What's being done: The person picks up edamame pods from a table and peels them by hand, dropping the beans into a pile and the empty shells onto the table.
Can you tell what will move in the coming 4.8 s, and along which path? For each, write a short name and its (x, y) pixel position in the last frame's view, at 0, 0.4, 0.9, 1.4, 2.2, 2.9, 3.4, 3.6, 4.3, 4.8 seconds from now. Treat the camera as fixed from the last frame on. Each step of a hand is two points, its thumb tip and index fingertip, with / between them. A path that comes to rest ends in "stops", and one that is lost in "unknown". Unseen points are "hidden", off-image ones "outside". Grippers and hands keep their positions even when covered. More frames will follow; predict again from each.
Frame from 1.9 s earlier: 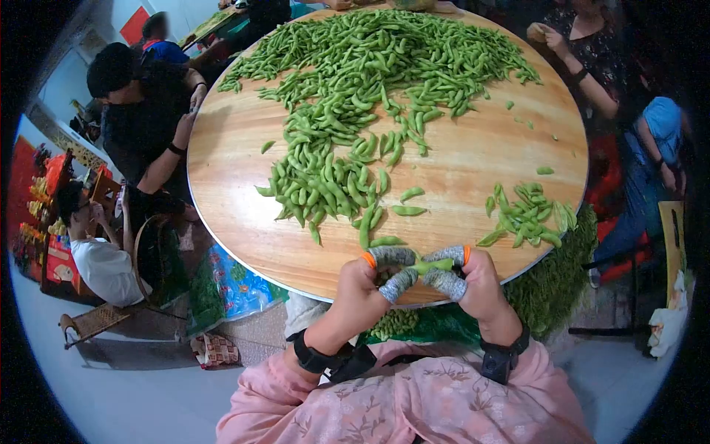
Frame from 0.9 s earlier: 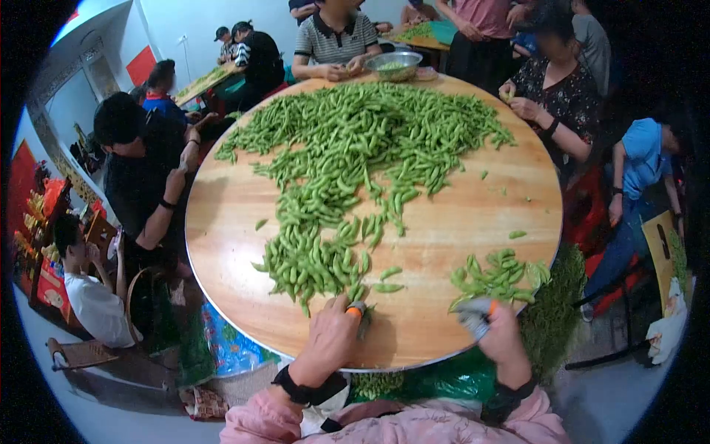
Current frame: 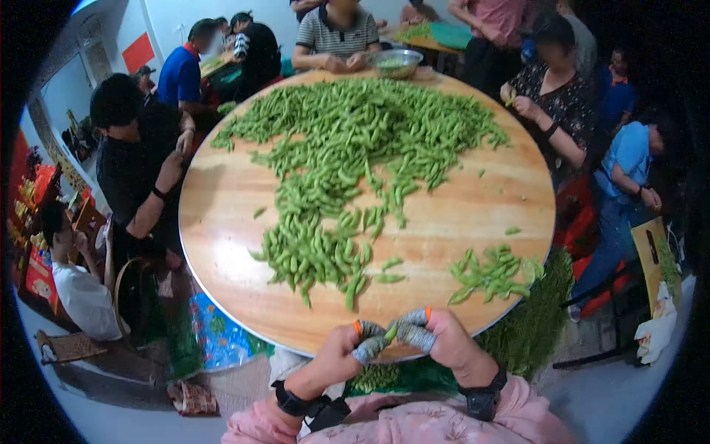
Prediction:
green edamame pod: (390, 333) (391, 337) (380, 337) (391, 336) (370, 334) (377, 325) (392, 348) (400, 340) hidden hidden
green edamame pod: (388, 277) (388, 277) (388, 277) (388, 277) (388, 277) (388, 277) (388, 277) (388, 277) (390, 277) (402, 300)
left hand: (380, 343)/(385, 341) (383, 352)/(381, 333) (362, 329)/(375, 336) (378, 353)/(377, 339) (350, 316)/(364, 338) (369, 336)/(379, 327) (384, 343)/(388, 341) (386, 331)/(391, 326) (374, 295)/(381, 281) (396, 312)/(391, 305)
right hand: (401, 333)/(393, 330) (398, 334)/(390, 332) (392, 342)/(385, 336) (402, 335)/(392, 332) (385, 347)/(379, 332) (393, 331)/(389, 329) (404, 345)/(401, 343) (417, 337)/(412, 333) (521, 290)/(528, 275) (479, 296)/(479, 287)

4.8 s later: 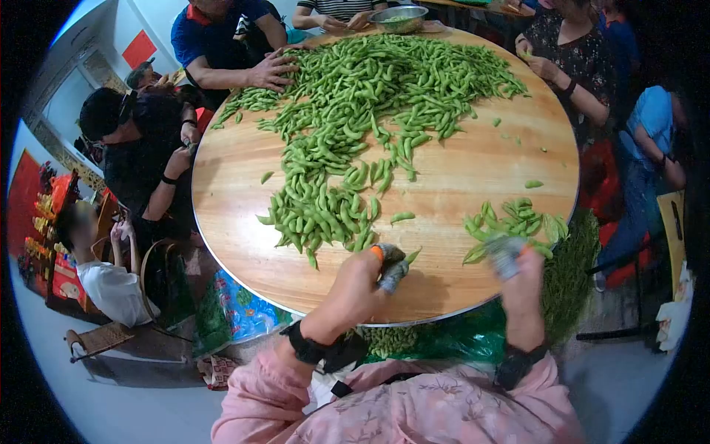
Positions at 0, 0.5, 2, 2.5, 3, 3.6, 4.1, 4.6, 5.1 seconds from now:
green edamame pod: (410, 259) (428, 271) (414, 292) (416, 293) (419, 292) (399, 293) (384, 298) (400, 307) hidden
left hand: (401, 272)/(396, 264) (399, 305)/(396, 293) (395, 315)/(395, 298) (391, 321)/(399, 299) (391, 321)/(398, 300) (389, 319)/(391, 303) (382, 300)/(382, 303) (388, 315)/(394, 312) (408, 219)/(405, 212)
right hand: (496, 255)/(496, 245) (428, 288)/(417, 279) (428, 298)/(420, 297) (421, 298)/(410, 297) (429, 298)/(418, 296) (409, 300)/(403, 298) (395, 310)/(393, 304) (409, 313)/(402, 307) (529, 268)/(532, 248)

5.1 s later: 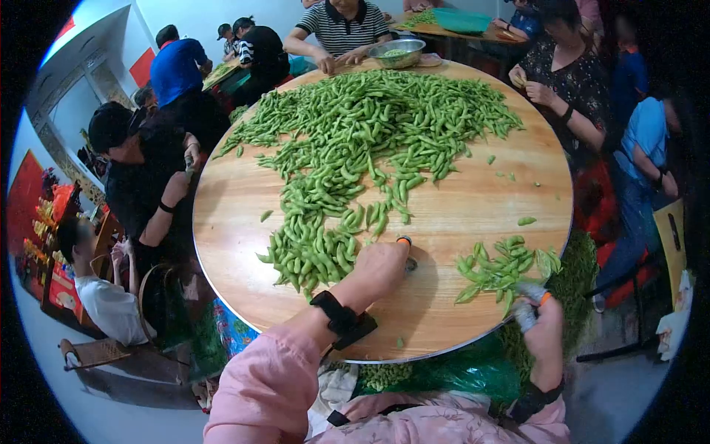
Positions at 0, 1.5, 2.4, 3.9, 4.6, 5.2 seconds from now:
green edamame pod: (351, 296) (351, 296) (351, 296) (392, 324) (397, 323) (392, 328)
left hand: (402, 262)/(399, 255) (390, 356)/(396, 342) (392, 347)/(393, 349) (378, 342)/(384, 343) (378, 346)/(378, 334) (377, 336)/(383, 341)
right hand: (518, 306)/(522, 287) (419, 342)/(410, 337) (407, 344)/(400, 340) (400, 337)/(394, 339) stops

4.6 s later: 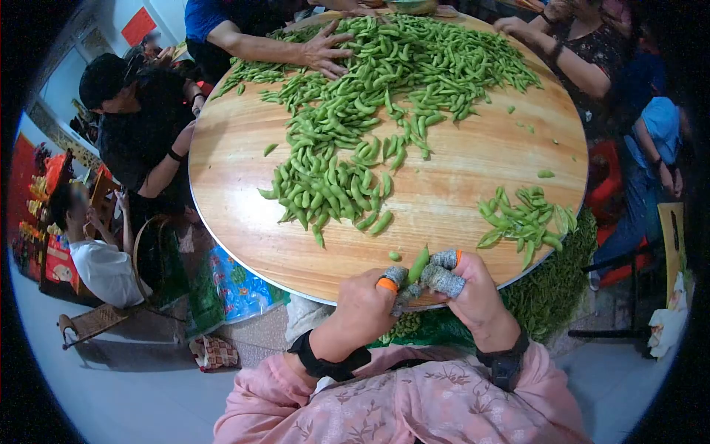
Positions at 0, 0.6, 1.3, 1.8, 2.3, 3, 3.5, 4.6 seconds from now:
green edamame pod: (418, 266) (413, 271) (376, 274) (391, 284) (405, 293) (417, 291) hidden hidden
green edamame pod: (382, 223) (382, 223) (382, 223) (382, 223) (382, 223) (382, 223) hidden (422, 269)
left hand: (399, 291)/(400, 277) (402, 278)/(406, 284) (407, 296)/(407, 293) (421, 302)/(413, 295) (398, 303)/(410, 294) (403, 301)/(408, 287) (382, 230)/(379, 222) (420, 292)/(413, 286)
right hand: (427, 276)/(425, 274) (426, 281)/(420, 276) (425, 287)/(425, 284) (431, 300)/(432, 294) (428, 304)/(421, 294) (436, 304)/(427, 291) (576, 278)/(579, 265) (445, 274)/(436, 265)

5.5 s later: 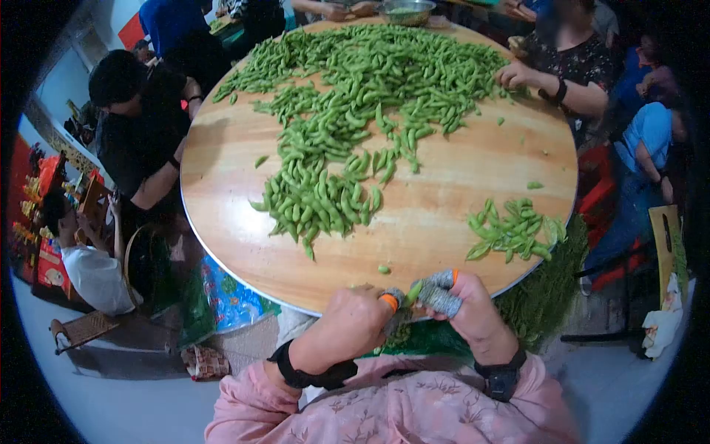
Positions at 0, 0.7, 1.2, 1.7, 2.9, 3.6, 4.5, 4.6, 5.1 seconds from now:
green edamame pod: (414, 293) (409, 298) (403, 302) (530, 253) hidden hidden hidden hidden hidden
left hand: (380, 324)/(381, 310) (403, 319)/(404, 306) (395, 305)/(398, 316) (378, 277)/(381, 260) (323, 227)/(331, 216) (398, 304)/(405, 301) (388, 306)/(392, 289) (392, 313)/(390, 298) (381, 307)/(389, 286)
right hand: (424, 293)/(416, 294) (415, 308)/(411, 305) (411, 313)/(405, 307) (537, 253)/(540, 244) (489, 275)/(488, 259) (422, 299)/(413, 294) (421, 291)/(414, 287) (418, 294)/(411, 293) (413, 294)/(404, 293)

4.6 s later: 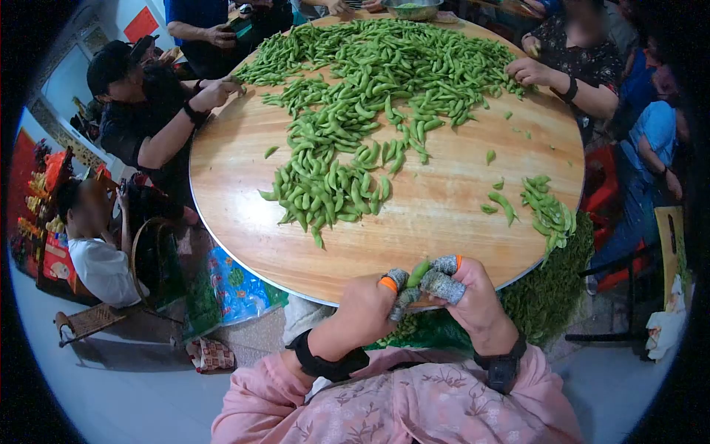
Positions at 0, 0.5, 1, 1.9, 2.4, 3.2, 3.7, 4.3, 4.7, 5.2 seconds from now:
green edamame pod: (418, 273) (415, 269) (413, 267) (406, 270) (404, 277) hidden hidden hidden hidden hidden
green edamame pod: hidden hidden hidden hidden hidden hidden hidden (413, 233) (421, 245) (431, 264)
left hand: (401, 302)/(399, 287) (389, 295)/(398, 274) (403, 291)/(403, 284) (394, 288)/(402, 284) (402, 289)/(395, 278) (395, 244)/(388, 239) (397, 162)/(393, 162) (389, 238)/(379, 224) (408, 238)/(398, 228) (413, 263)/(417, 270)
right hand: (426, 282)/(420, 281) (422, 281)/(413, 280) (422, 279)/(416, 279) (413, 282)/(411, 282) (415, 286)/(409, 283) (512, 258)/(509, 243) (514, 259)/(514, 246) (541, 248)/(542, 236) (459, 267)/(458, 249) (445, 267)/(440, 247)

